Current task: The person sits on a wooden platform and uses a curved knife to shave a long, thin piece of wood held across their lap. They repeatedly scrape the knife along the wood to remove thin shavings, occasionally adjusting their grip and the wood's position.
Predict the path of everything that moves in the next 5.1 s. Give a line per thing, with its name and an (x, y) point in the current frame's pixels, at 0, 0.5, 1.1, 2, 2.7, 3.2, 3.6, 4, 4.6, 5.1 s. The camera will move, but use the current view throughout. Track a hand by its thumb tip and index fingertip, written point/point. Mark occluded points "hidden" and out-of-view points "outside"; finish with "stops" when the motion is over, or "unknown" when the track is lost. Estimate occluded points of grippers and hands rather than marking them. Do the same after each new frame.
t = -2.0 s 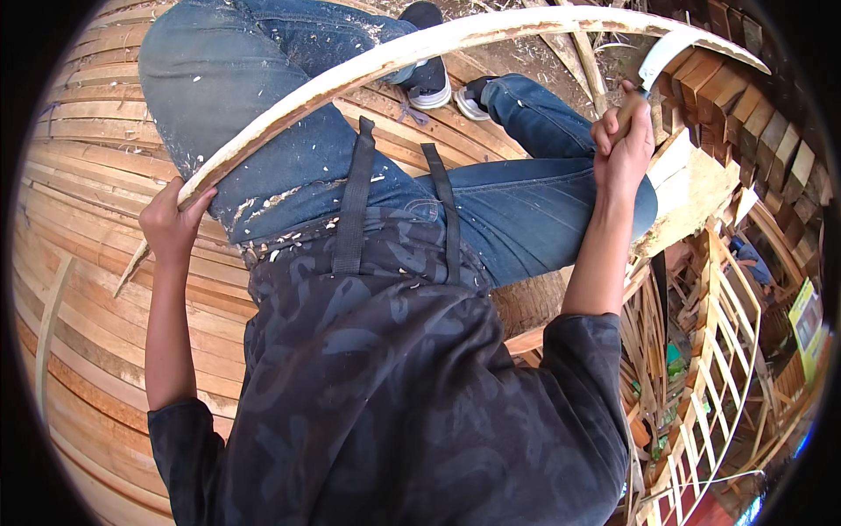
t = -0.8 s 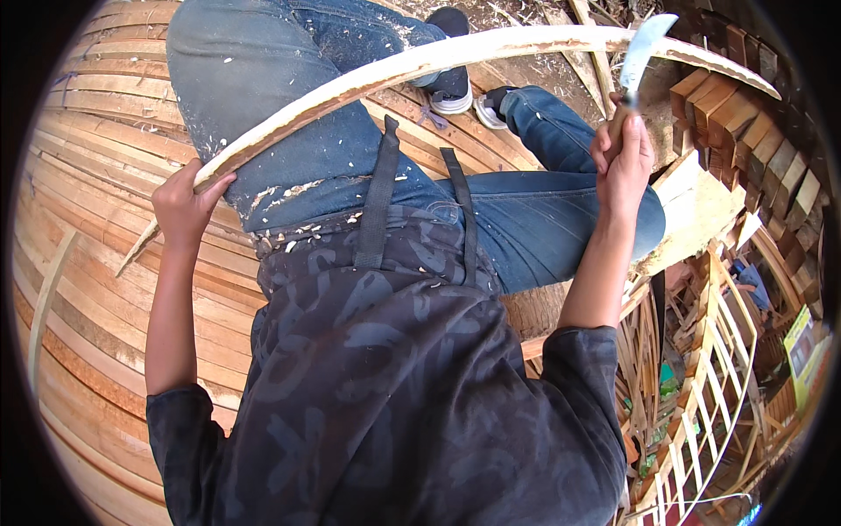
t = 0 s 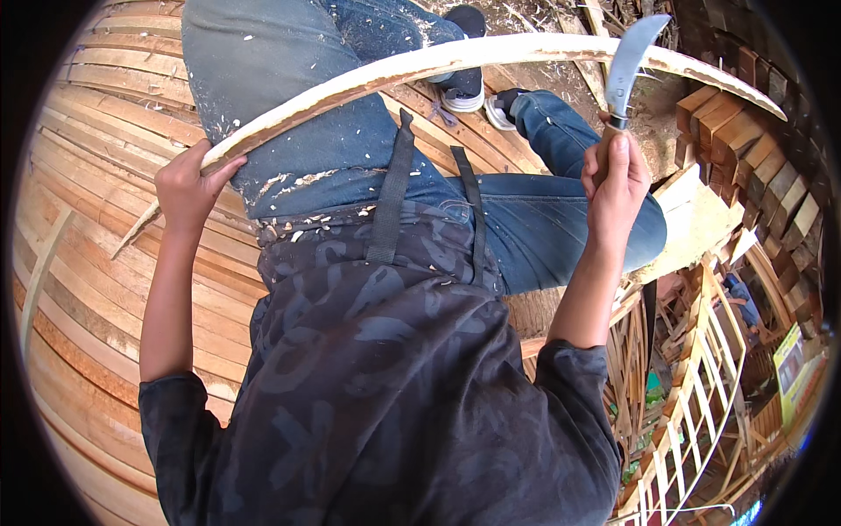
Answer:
long curved wooden strip: (414, 66) (409, 67) (410, 71) (405, 71) (395, 77) (392, 79) (382, 79) (391, 72) (387, 77) (387, 69)
curved knife with wooden handle: (618, 101) (578, 98) (558, 97) (474, 107) (556, 96) (497, 106) (564, 88) (475, 101) (436, 124) (528, 88)
right hand: (612, 132)/(597, 116) (584, 131)/(561, 120) (570, 135)/(554, 118) (497, 151)/(491, 130) (563, 136)/(545, 120) (513, 147)/(502, 131) (560, 127)/(544, 106) (520, 131)/(506, 115) (456, 170)/(450, 157) (524, 126)/(508, 110)

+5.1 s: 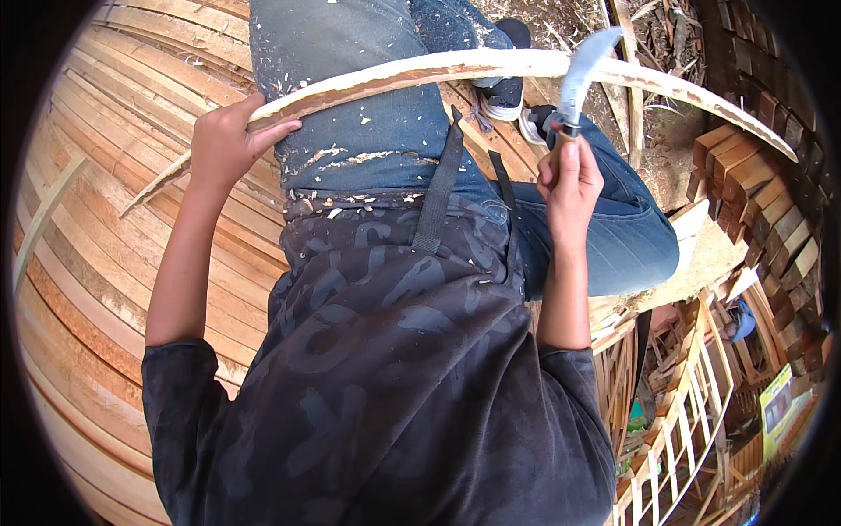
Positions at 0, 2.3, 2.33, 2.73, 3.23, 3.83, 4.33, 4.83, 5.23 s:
curved knife with wooden handle: (570, 105) (580, 96) (606, 105) (555, 107) (572, 104) (612, 101) (588, 95) (577, 101) (546, 100)
left hand: (289, 125)/(260, 102) (306, 114)/(265, 101) stops
right hand: (563, 140)/(548, 124) (581, 130)/(560, 119) (573, 132)/(552, 121) (570, 140)/(543, 134) (582, 136)/(555, 126) (596, 135)/(573, 125) (589, 130)/(565, 122) (582, 135)/(562, 126) (562, 135)/(542, 131)

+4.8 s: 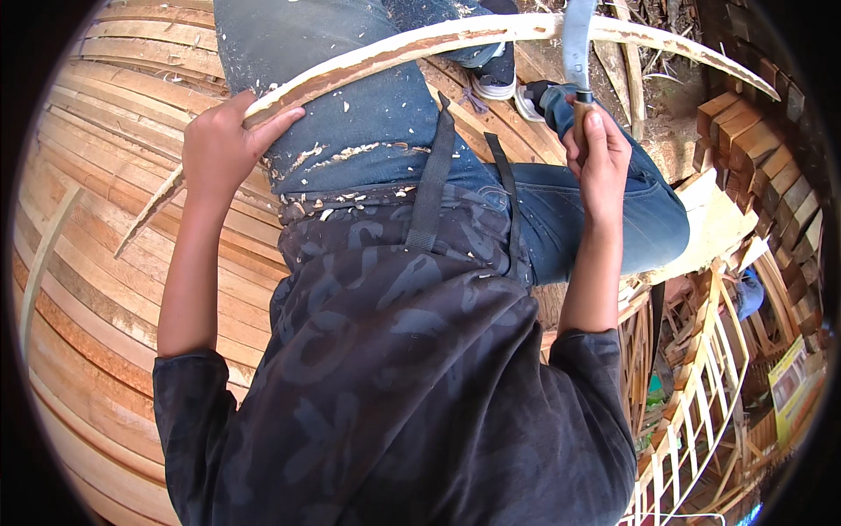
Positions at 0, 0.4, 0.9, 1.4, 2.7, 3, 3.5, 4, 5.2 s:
curved knife with wooden handle: (578, 74) (545, 74) (545, 77) (541, 71) (512, 78) (550, 75) (557, 72) (572, 68) (537, 60)
right hand: (586, 110)/(565, 101) (564, 111)/(543, 107) (579, 109)/(550, 102) (567, 106)/(543, 99) (546, 112)/(530, 106) (565, 112)/(540, 108) (570, 111)/(545, 105) (579, 107)/(555, 100) (562, 98)/(533, 93)

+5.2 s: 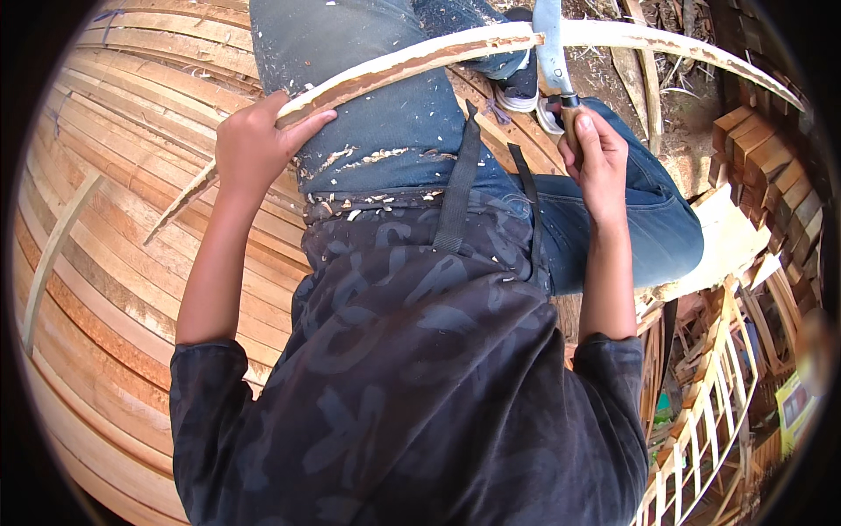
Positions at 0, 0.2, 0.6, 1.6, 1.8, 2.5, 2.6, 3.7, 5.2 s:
curved knife with wooden handle: (559, 76) (463, 121) (653, 85) (561, 85) (559, 89) (550, 83) (587, 75) (565, 79) (548, 88)
right hand: (582, 113)/(554, 108) (528, 129)/(511, 126) (630, 114)/(605, 99) (588, 124)/(566, 115) (582, 125)/(563, 121) (595, 116)/(564, 109) (609, 116)/(579, 105) (602, 112)/(575, 103) (580, 123)/(556, 116)

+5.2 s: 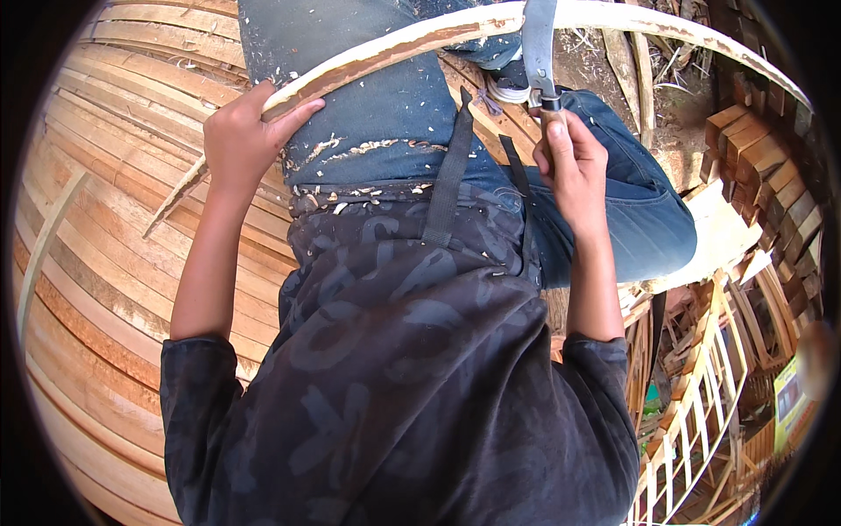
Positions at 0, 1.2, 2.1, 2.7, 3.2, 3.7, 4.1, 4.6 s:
long curved wooden strip: (440, 32) (439, 32) (436, 32) (436, 35) (429, 41) (433, 36) (427, 27) (378, 48)
curved knife with wooden handle: (541, 79) (500, 89) (575, 65) (562, 64) (573, 62) (595, 60) (575, 53) (581, 44)
left hand: (313, 106)/(274, 98) (314, 108)/(272, 95) (315, 107)/(272, 94) (313, 111)/(272, 96) (318, 107)/(275, 101) (316, 110)/(275, 105) (286, 125)/(263, 125) (202, 230)/(179, 243)
right hand: (574, 115)/(549, 107) (543, 114)/(525, 113) (587, 107)/(563, 102) (572, 105)/(548, 103) (554, 110)/(530, 109) (593, 101)/(569, 100) (566, 85)/(550, 91) (575, 77)/(550, 81)

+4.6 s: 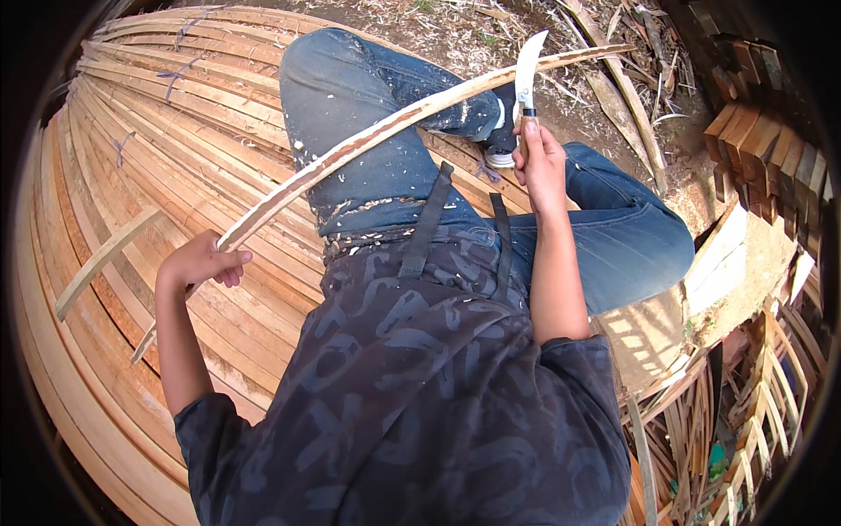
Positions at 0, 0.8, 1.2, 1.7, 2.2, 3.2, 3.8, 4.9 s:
long curved wooden strip: (378, 133) (364, 141) (369, 130) (369, 134) (379, 121) (386, 124) (379, 127) (388, 127)
curved knife with wooden handle: (526, 95) (470, 127) (416, 139) (420, 143) (441, 122) (535, 103) (485, 98) (557, 90)
left hand: (254, 255)/(235, 264) (261, 221)/(218, 242) (260, 208)/(213, 242) (277, 193)/(230, 225) (273, 187)/(227, 222) (280, 206)/(227, 225) (274, 201)/(226, 223) (274, 211)/(234, 231)
right hand: (527, 124)/(512, 135) (480, 163)/(494, 152) (437, 176)/(469, 177) (439, 177)/(475, 182) (464, 153)/(489, 168) (545, 140)/(553, 112) (499, 137)/(519, 129) (548, 103)/(568, 117)

